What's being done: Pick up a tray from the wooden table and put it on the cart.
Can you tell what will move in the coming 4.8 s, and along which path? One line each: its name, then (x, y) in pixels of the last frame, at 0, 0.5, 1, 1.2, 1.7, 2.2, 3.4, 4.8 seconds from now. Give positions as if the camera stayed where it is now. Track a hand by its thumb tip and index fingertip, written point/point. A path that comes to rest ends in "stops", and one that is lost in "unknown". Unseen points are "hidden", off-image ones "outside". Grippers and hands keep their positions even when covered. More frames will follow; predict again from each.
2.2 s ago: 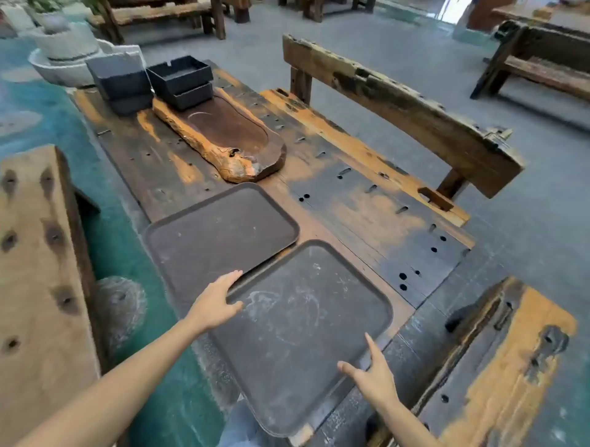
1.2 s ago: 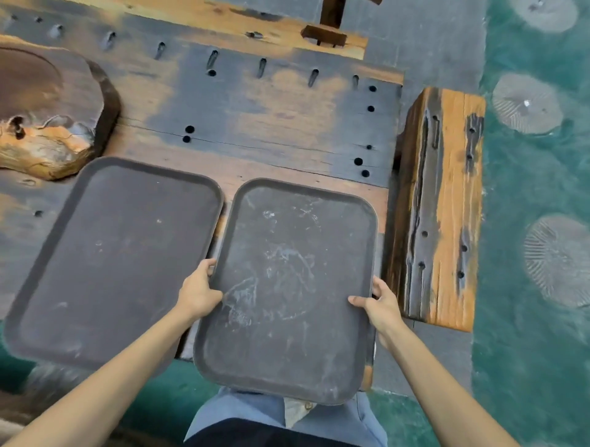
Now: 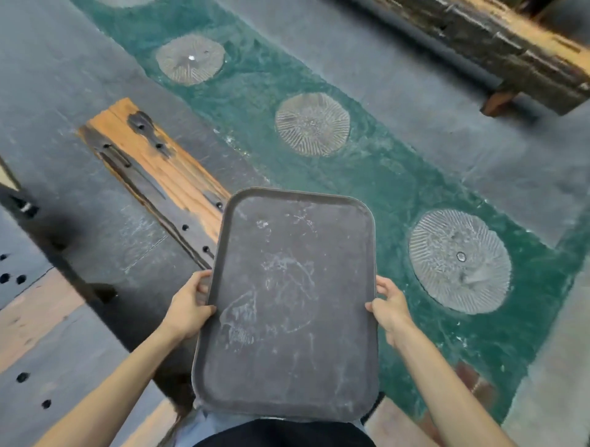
dark tray with white scuffs: (290, 300) (418, 269) (553, 272) outside outside outside outside hidden
left hand: (213, 309)/(215, 275) (346, 240)/(361, 211) (488, 210)/(522, 193) (541, 210)/outside outside outside unknown
right hand: (373, 310)/(368, 279) (501, 332)/(514, 303) outside outside outside outside unknown

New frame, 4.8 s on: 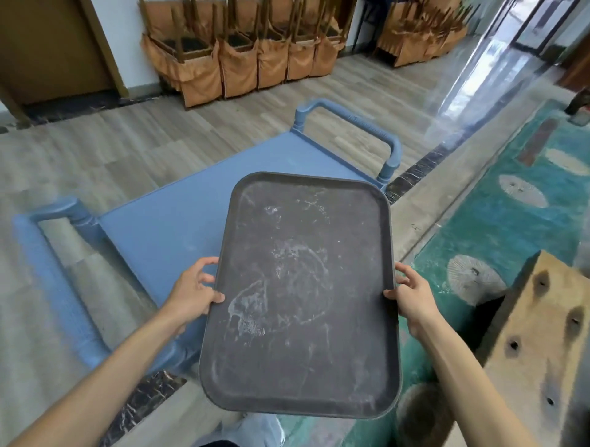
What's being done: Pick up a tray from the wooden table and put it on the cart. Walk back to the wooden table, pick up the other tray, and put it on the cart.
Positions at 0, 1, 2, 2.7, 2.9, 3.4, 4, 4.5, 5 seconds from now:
dark tray with white scuffs: (306, 288) (199, 241) (196, 254) (197, 240) (195, 245) (195, 245) hidden hidden hidden
left hand: (218, 299)/(223, 265) (119, 270)/(115, 251) (125, 289)/(109, 272) (149, 261)/(128, 242) (134, 274)/(100, 259) outside outside unknown
right hand: (392, 298)/(387, 266) (262, 214)/(246, 202) (252, 225)/(243, 215) (234, 212)/(230, 199) (204, 238)/(193, 214) (38, 422)/outside outside unknown

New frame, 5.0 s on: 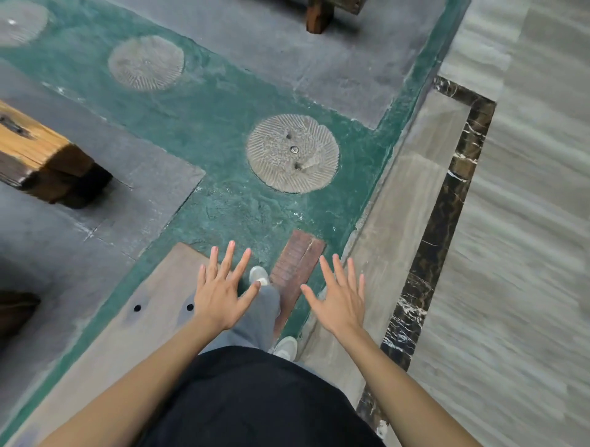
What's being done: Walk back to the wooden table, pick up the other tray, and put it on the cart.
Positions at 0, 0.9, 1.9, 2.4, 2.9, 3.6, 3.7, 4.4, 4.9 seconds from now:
left hand: (256, 282)/(246, 250) (111, 162)/(86, 160) outside outside outside outside outside outside outside
right hand: (305, 284)/(325, 256) (139, 123)/(140, 103) outside outside outside outside outside outside outside

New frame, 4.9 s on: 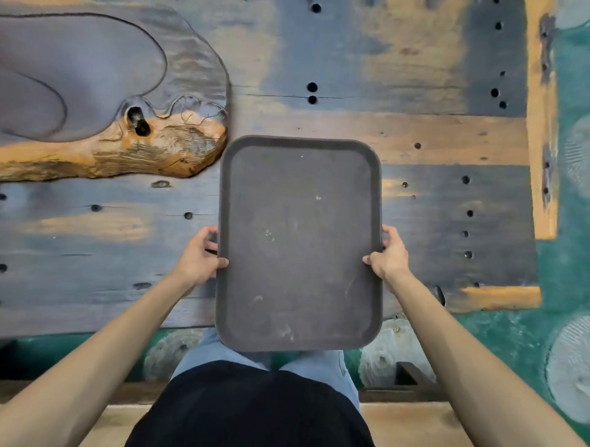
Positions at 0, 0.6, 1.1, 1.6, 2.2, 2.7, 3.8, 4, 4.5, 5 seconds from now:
plain dark brown tray: (300, 241) (374, 269) (512, 341) outside outside outside outside outside outside outside
left hand: (223, 263)/(225, 238) (305, 262)/(312, 235) (472, 306)/(486, 283) outside outside outside outside outside outside outside
right hand: (367, 262)/(376, 235) (439, 317)/(458, 292) (570, 416)/outside outside outside outside outside outside outside outside

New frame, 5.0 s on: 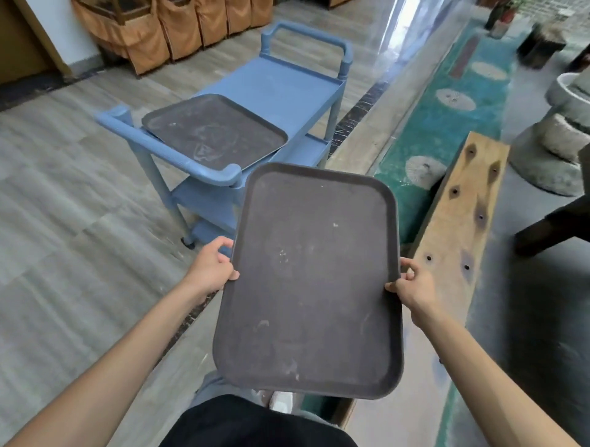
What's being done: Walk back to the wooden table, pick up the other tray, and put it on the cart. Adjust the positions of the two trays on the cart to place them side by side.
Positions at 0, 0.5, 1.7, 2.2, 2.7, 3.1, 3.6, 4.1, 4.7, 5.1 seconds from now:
dark tray with white scuffs: (214, 132) (214, 132) (214, 132) (214, 132) (214, 132) (214, 132) (224, 138) (223, 134) (228, 124) (226, 129)
plain dark brown tray: (313, 275) (322, 185) (287, 90) (283, 92) (285, 84) stops
left hand: (231, 276)/(238, 254) (262, 168)/(268, 154) (255, 94)/(245, 88) (255, 97)/(246, 94) (257, 90)/(242, 85) (233, 97)/(207, 93) (192, 151)/(158, 147) (194, 149)/(187, 145) (206, 149)/(204, 145) (202, 152)/(204, 149)
right hand: (392, 291)/(396, 265) (383, 189)/(390, 173) (321, 73)/(313, 66) (312, 74)/(305, 65) (308, 64)/(306, 57) (277, 76)/(270, 67) (254, 110)/(249, 102) (261, 110)/(250, 111) (255, 100)/(251, 100) (257, 104)/(250, 108)

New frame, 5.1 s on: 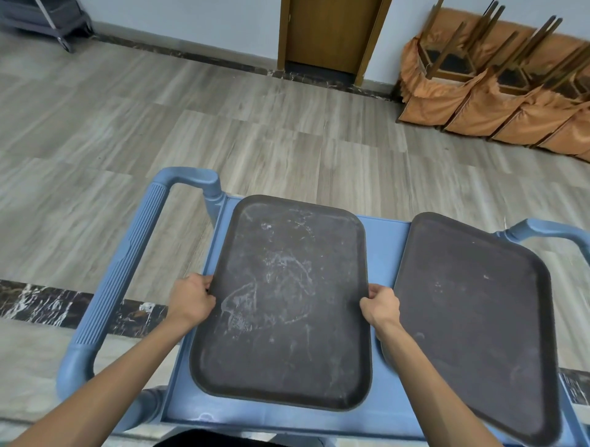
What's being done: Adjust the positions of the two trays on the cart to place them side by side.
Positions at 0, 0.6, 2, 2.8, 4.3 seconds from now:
plain dark brown tray: (475, 318) (475, 318) (475, 318) (475, 318) (451, 325)
left hand: (205, 301)/(215, 299) (253, 417)/(266, 377) (245, 437)/(256, 415) (370, 366)/(365, 328) (388, 325)/(393, 311)
right hand: (369, 308)/(361, 299) (282, 403)/(288, 367) (277, 437)/(277, 411) (399, 360)/(405, 333) (526, 335)/(524, 321)

